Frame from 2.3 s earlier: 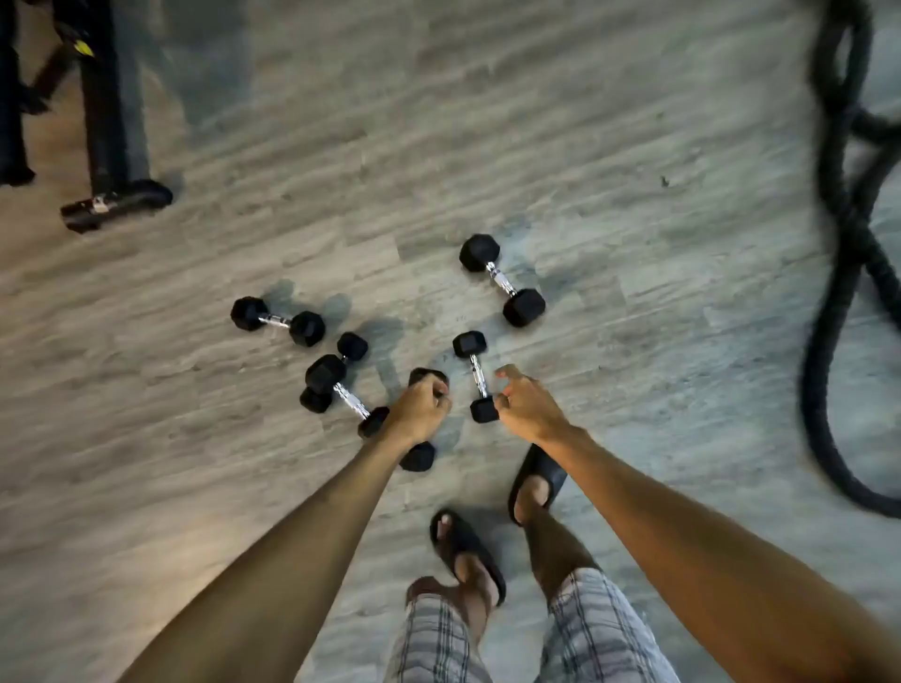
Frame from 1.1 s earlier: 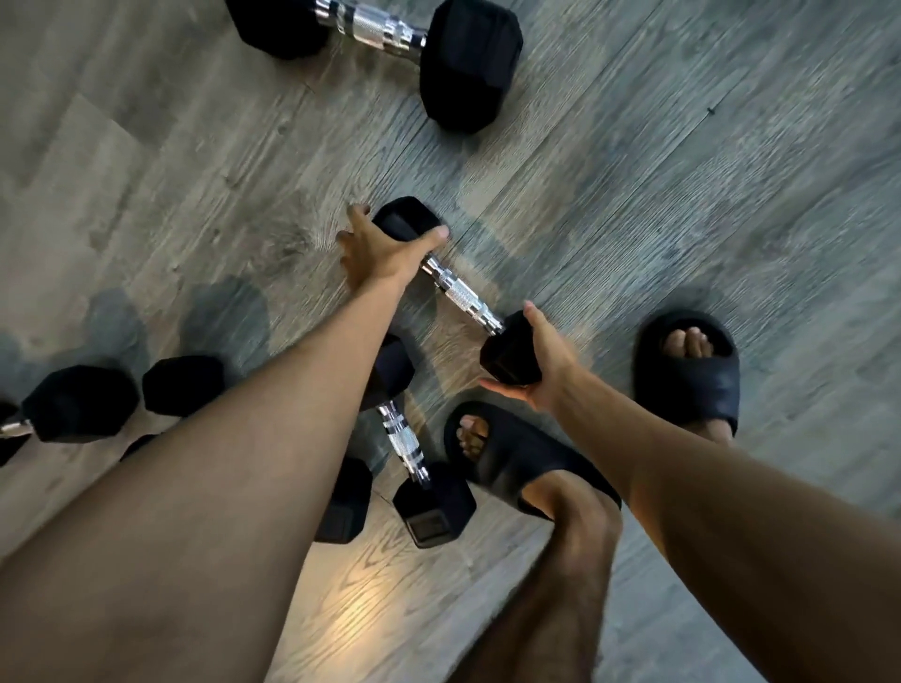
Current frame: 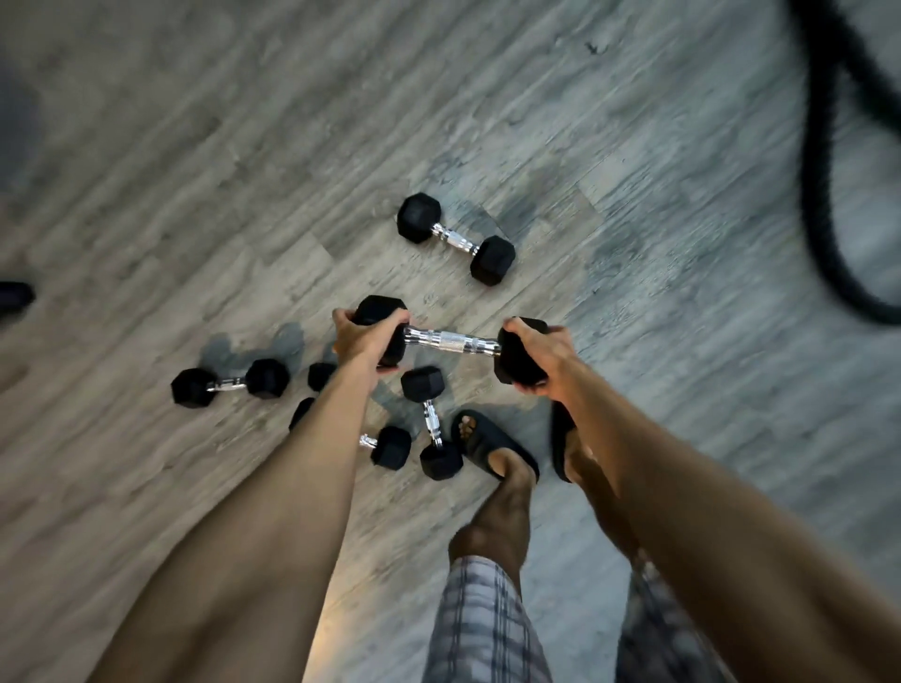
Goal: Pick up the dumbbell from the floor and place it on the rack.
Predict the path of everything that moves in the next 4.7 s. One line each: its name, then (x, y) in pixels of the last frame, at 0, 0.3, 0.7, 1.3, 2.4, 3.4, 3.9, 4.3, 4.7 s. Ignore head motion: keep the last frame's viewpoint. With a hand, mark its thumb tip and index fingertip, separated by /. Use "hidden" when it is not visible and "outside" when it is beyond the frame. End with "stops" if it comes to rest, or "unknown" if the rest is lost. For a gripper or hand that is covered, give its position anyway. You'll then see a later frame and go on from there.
small black hex dumbbell: (450, 341) (424, 352) (414, 209) outside outside outside outside outside outside
left hand: (410, 311)/(367, 315) (363, 315)/(327, 315) (323, 181)/(281, 208) outside outside outside outside outside outside
right hand: (503, 321)/(529, 331) (509, 292)/(534, 307) (517, 137)/(542, 160) outside outside outside outside outside outside

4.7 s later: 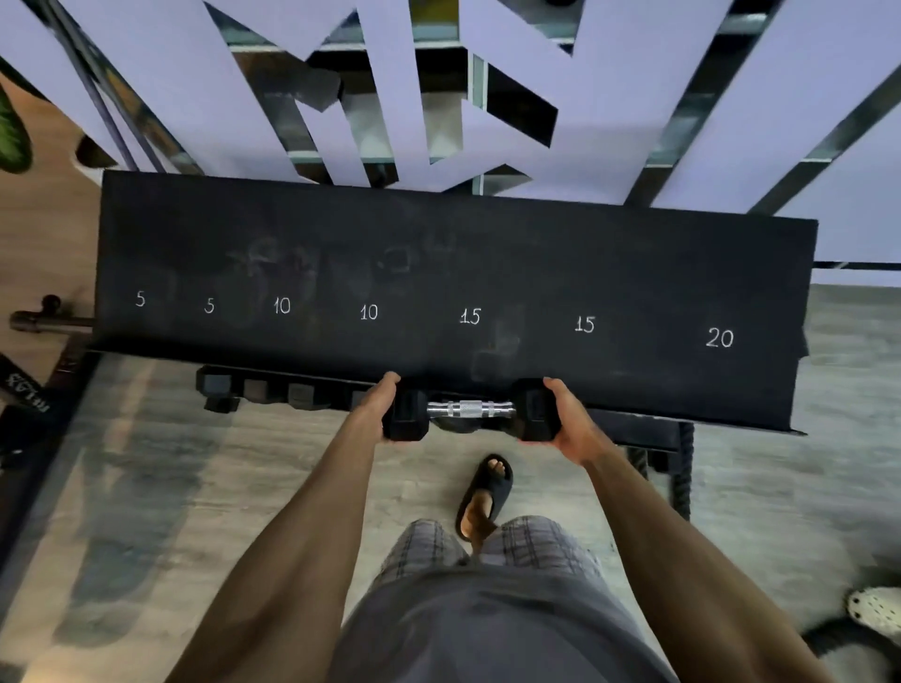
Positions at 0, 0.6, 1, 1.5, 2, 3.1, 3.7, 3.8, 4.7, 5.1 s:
small black hex dumbbell: (470, 410) (410, 332) (373, 329) (362, 312) (363, 309) (361, 320) (361, 320) (361, 320) hidden hidden
left hand: (403, 377)/(412, 393) (379, 300)/(363, 327) (339, 309)/(329, 332) (326, 309)/(316, 331) (327, 315)/(315, 336) (307, 330)/(302, 335) (260, 592)/(256, 602) (256, 658)/(254, 668) outside outside
right hand: (540, 381)/(525, 391) (453, 296)/(465, 319) (400, 301)/(422, 311) (374, 269)/(416, 278) (376, 275)/(415, 266) (384, 313)/(393, 316) (304, 531)/(315, 529) (289, 584)/(301, 578) outside outside

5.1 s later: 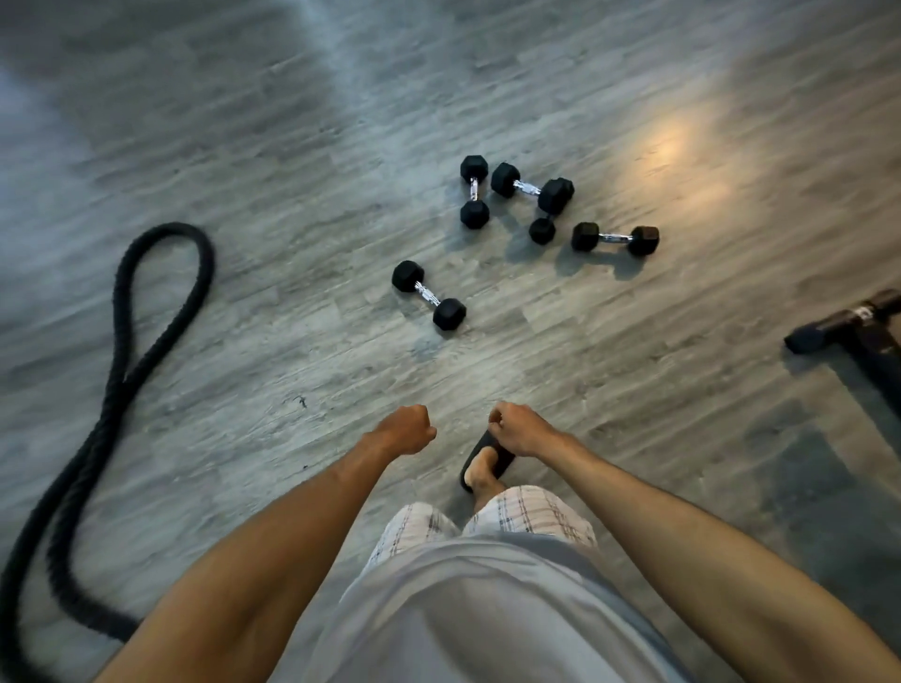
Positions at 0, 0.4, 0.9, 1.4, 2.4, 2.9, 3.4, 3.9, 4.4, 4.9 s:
large black hex dumbbell: (428, 296) (428, 296) (428, 296) (428, 296) (427, 287) (425, 220) (451, 168) (482, 180) (519, 265) (565, 444)
left hand: (430, 422)/(421, 425) (434, 315)/(428, 323) (414, 268)/(414, 276) (409, 286)/(411, 290) (430, 272)/(427, 274) (438, 206)/(434, 200) (471, 154)/(471, 151) (512, 183)/(505, 167) (550, 284)/(549, 271) (590, 476)/(597, 468)
right hand: (493, 416)/(494, 421) (481, 318)/(483, 322) (438, 268)/(441, 276) (432, 286)/(435, 288) (431, 294)/(437, 297) (419, 225)/(422, 234) (440, 170)/(447, 184) (459, 178)/(462, 195) (498, 265)/(496, 284) (543, 420)/(529, 429)

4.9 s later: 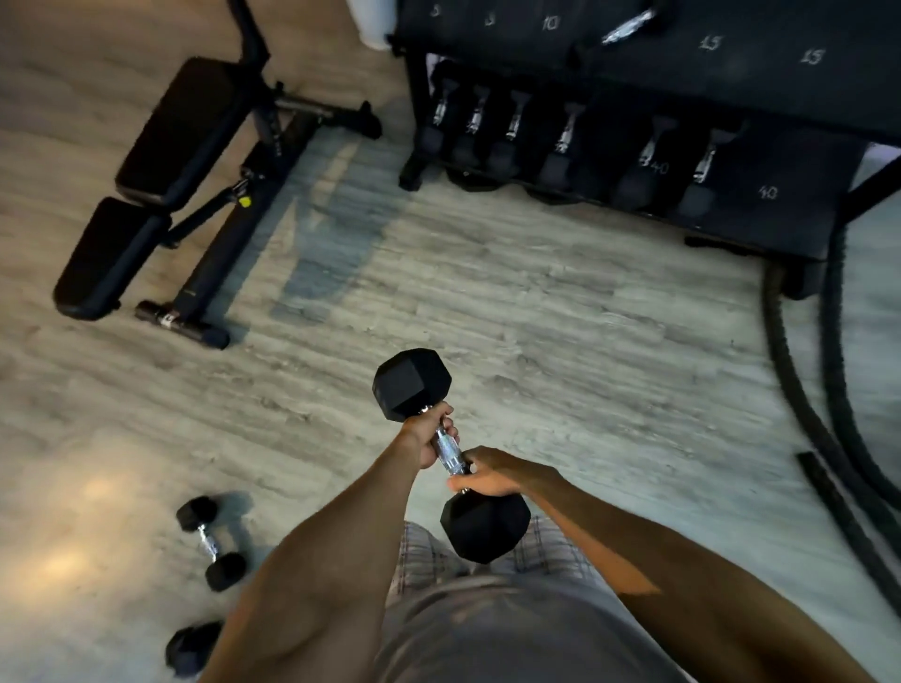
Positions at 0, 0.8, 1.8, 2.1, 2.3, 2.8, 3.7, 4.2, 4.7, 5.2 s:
large black hex dumbbell: (449, 452) (621, 234) (813, 77) (862, 34) (886, 26) outside outside stops
left hand: (453, 416)/(445, 418) (631, 225)/(631, 217) (822, 76)/(828, 65) (875, 34)/(880, 20) (893, 29)/(898, 16) outside outside outside/(896, 59) outside/(900, 111) outside/(896, 270)
right hand: (449, 486)/(463, 486) (609, 253)/(614, 258) (800, 88)/(792, 108) (847, 49)/(847, 60) (874, 42)/(876, 48) outside outside outside outside (877, 329)/(860, 335)

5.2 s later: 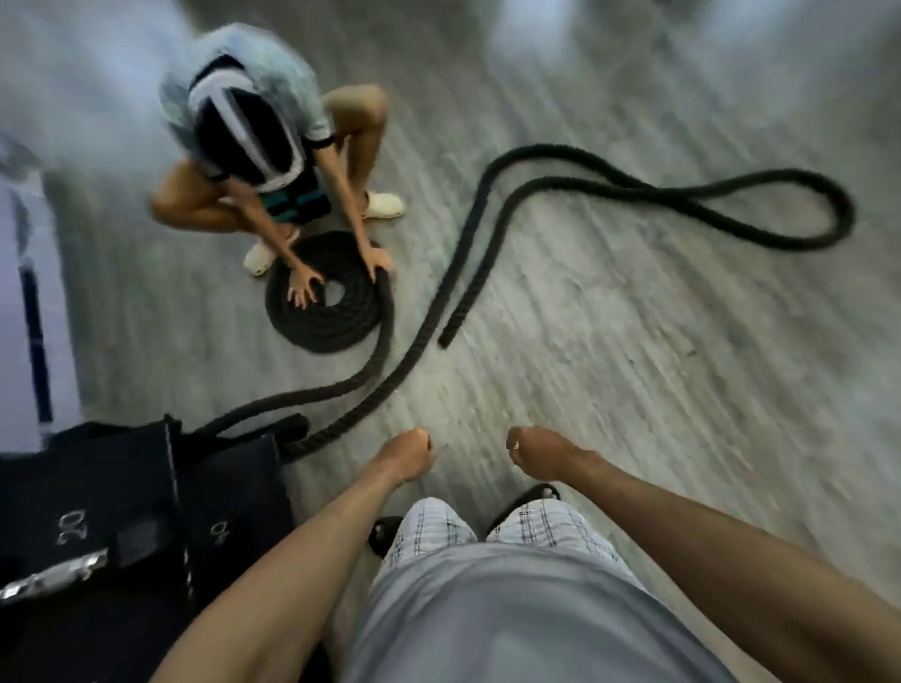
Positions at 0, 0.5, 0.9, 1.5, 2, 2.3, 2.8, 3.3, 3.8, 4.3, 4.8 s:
left hand: (434, 447)/(427, 454) (618, 427)/(618, 431) (765, 407)/(770, 406) outside outside outside outside outside outside outside outside
right hand: (520, 446)/(518, 447) (744, 548)/(728, 552) (858, 581)/(837, 581) outside outside outside outside outside outside outside outside

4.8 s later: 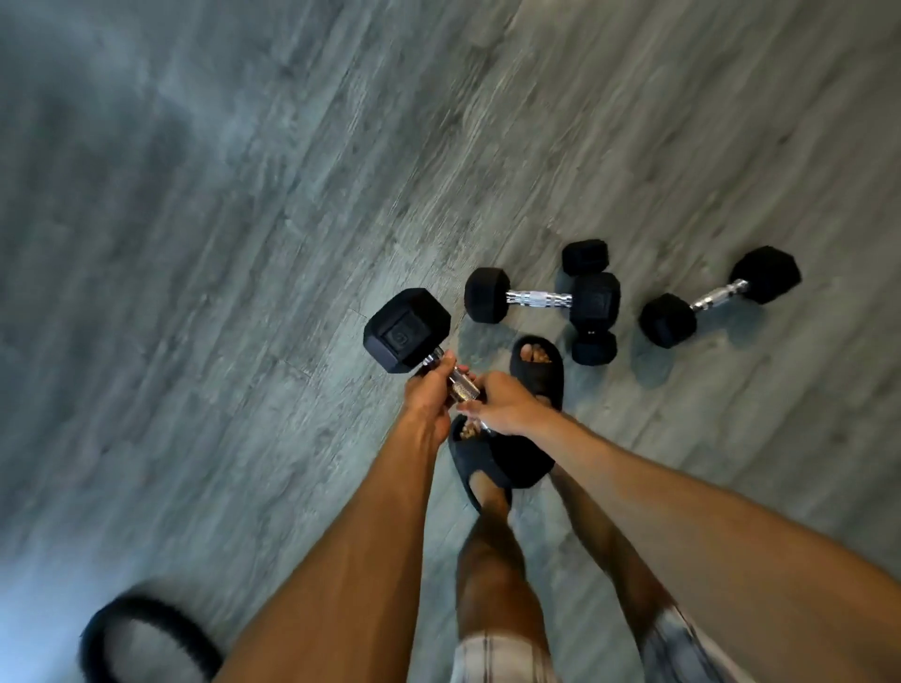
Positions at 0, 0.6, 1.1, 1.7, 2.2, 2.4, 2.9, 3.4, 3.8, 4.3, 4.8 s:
medium black hex dumbbell: (462, 389) (590, 625) outside outside outside outside outside outside outside outside outside
left hand: (458, 356)/(460, 363) (591, 576)/(613, 629) outside outside outside outside outside outside outside outside outside
right hand: (456, 406)/(464, 404) outside outside outside outside outside outside outside outside outside outside

